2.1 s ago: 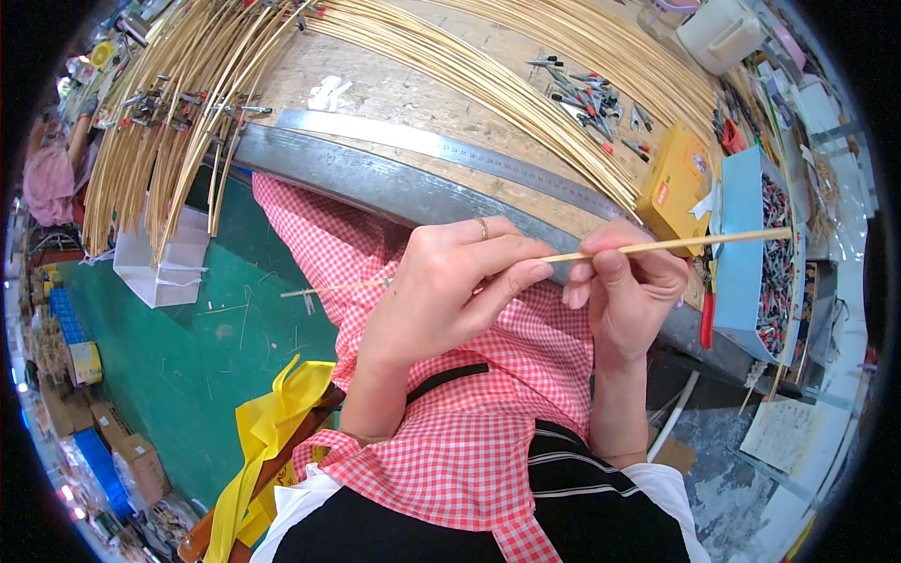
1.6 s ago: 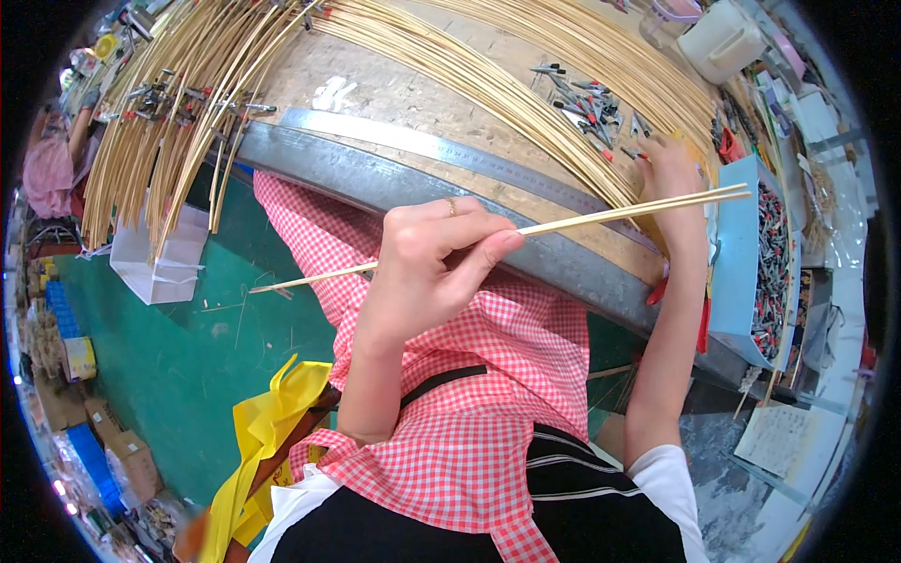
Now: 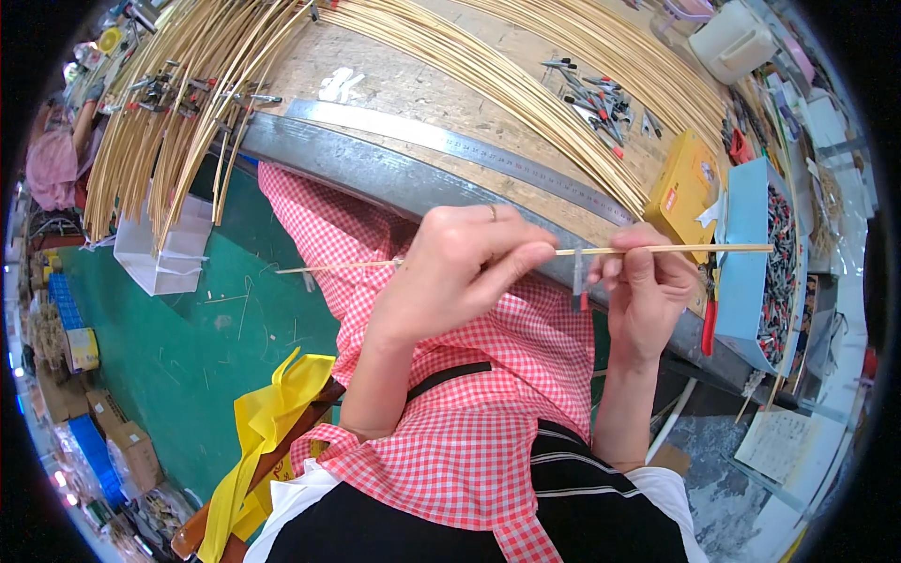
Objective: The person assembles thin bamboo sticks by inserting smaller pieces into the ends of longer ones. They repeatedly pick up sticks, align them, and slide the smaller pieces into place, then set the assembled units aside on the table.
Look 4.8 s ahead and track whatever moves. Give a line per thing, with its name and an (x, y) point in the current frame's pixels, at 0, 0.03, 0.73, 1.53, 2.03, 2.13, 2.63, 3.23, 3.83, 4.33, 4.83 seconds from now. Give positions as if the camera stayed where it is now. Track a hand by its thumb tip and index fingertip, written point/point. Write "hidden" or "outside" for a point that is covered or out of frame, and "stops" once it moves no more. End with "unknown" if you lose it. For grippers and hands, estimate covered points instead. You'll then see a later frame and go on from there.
bundle of thin bamboo sticks: (558, 252) (555, 251) (539, 192) hidden hidden hidden hidden hidden hidden hidden hidden
bundle of thin bamboo sticks: hidden hidden hidden hidden hidden hidden hidden hidden hidden (311, 83) (313, 46)
metal clip with red tips: (580, 277) (589, 276) (774, 294) hidden hidden hidden hidden hidden hidden hidden hidden
left hand: (534, 246)/(542, 235) (533, 241)/(543, 229) (270, 176)/(268, 146) (89, 168)/(88, 159) (119, 182)/(119, 152) (192, 172)/(192, 140) (442, 205)/(472, 178) (439, 201)/(466, 172) (467, 190)/(481, 149) (409, 173)/(422, 168) (443, 175)/(455, 166)
right hand: (634, 245)/(618, 230) (641, 244)/(624, 231) (792, 289)/(788, 278) (759, 251)/(751, 227) (710, 153)/(701, 147) (680, 121)/(679, 112) (667, 110)/(667, 111) (691, 111)/(696, 108) (704, 209)/(699, 200) (523, 289)/(515, 284) (530, 275)/(518, 274)

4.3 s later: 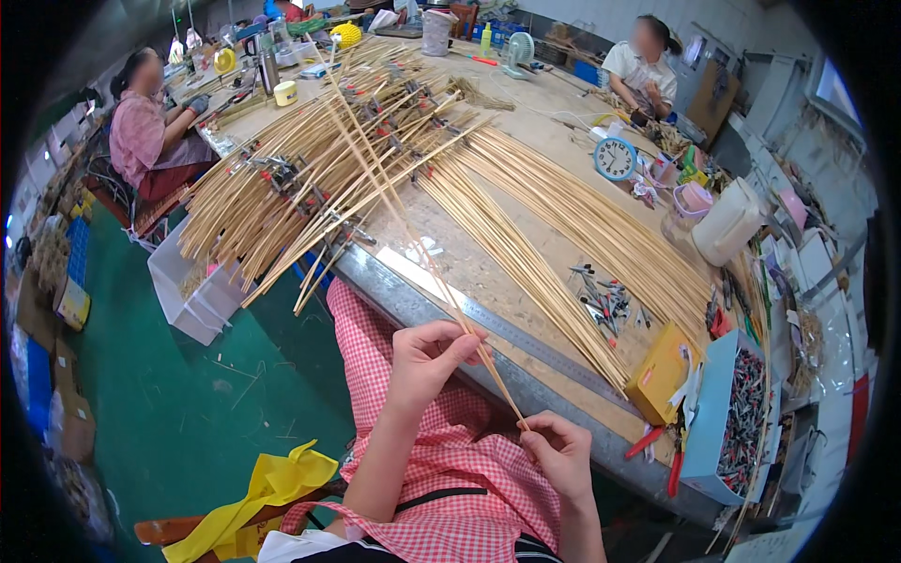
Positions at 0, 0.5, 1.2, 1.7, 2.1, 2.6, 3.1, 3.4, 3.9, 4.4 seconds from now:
bundle of thin bamboo sticks: (420, 251) (428, 223) (453, 265) (458, 274) (446, 272) (436, 262) (437, 274) (446, 284) (441, 283) (457, 299)
left hand: (473, 338)/(480, 337) (494, 345)/(501, 341) (494, 345)/(499, 346) (489, 336)/(499, 332) (477, 329)/(484, 327) (478, 333)/(486, 333) (479, 335)/(484, 334) (478, 337)/(482, 340) (472, 335)/(477, 332) (479, 336)/(483, 334)
right hand: (526, 433)/(521, 429) (533, 424)/(524, 422) (540, 424)/(530, 421) (538, 424)/(532, 419) (536, 424)/(529, 420) (543, 425)/(540, 415) (550, 415)/(549, 405) (591, 348)/(593, 345) (597, 346)/(595, 344) (675, 412)/(672, 422)

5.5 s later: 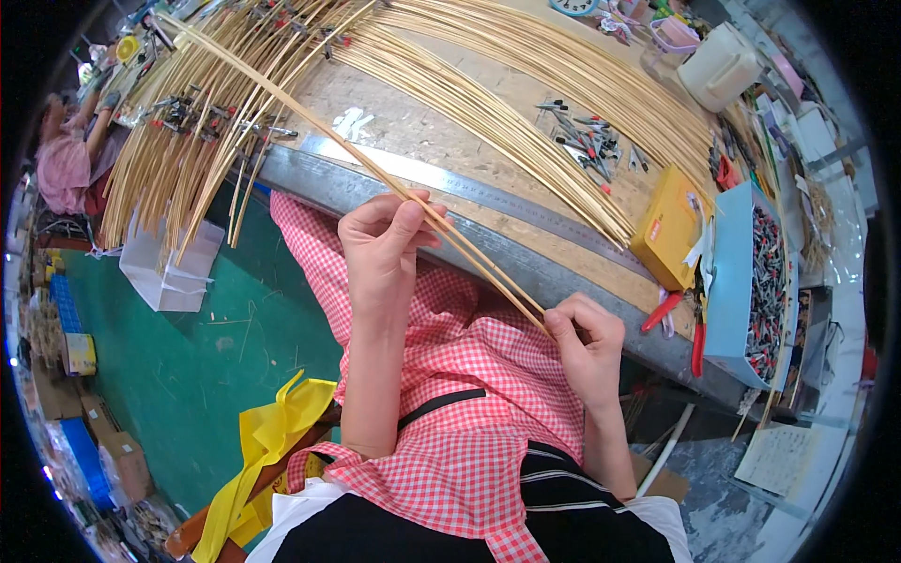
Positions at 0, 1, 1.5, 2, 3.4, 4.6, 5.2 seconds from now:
bundle of thin bamboo sticks: (369, 166) (531, 270) (627, 235) (577, 185) (603, 135) (618, 149) (628, 155)
small metal spring clip: hidden hidden hidden hidden hidden (610, 249) (621, 263)
left hand: (411, 204)/(421, 199) (474, 239)/(476, 217) (532, 293)/(539, 271) (515, 245)/(518, 228) (507, 228)/(513, 232) (513, 234)/(517, 233) (514, 237)/(519, 236)
right hand: (549, 315)/(553, 323) (538, 309)/(539, 298) (563, 270)/(569, 244) (536, 227)/(535, 212) (604, 162)/(604, 158) (593, 267)/(595, 250) (617, 272)/(621, 260)

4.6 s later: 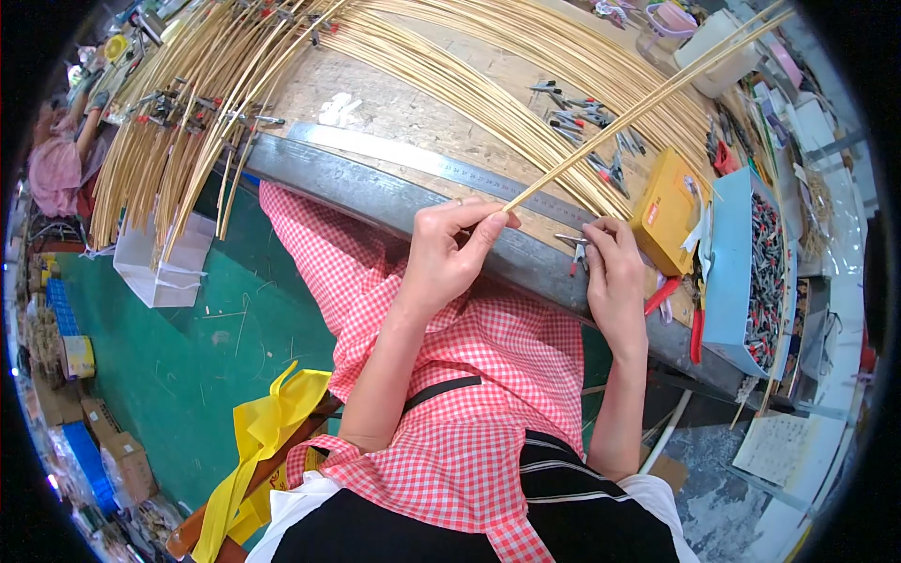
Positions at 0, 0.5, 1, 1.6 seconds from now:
bundle of thin bamboo sticks: (612, 129) (623, 136) (666, 195) (671, 209)
small metal spring clip: (605, 232) (617, 247) (583, 252) (578, 252)
left hand: (504, 218)/(509, 217) (506, 221)/(511, 219) (533, 248)/(542, 243) (547, 259)/(554, 252)
right hand: (588, 252)/(590, 233) (613, 256)/(617, 244) (591, 259)/(579, 239) (585, 260)/(579, 246)

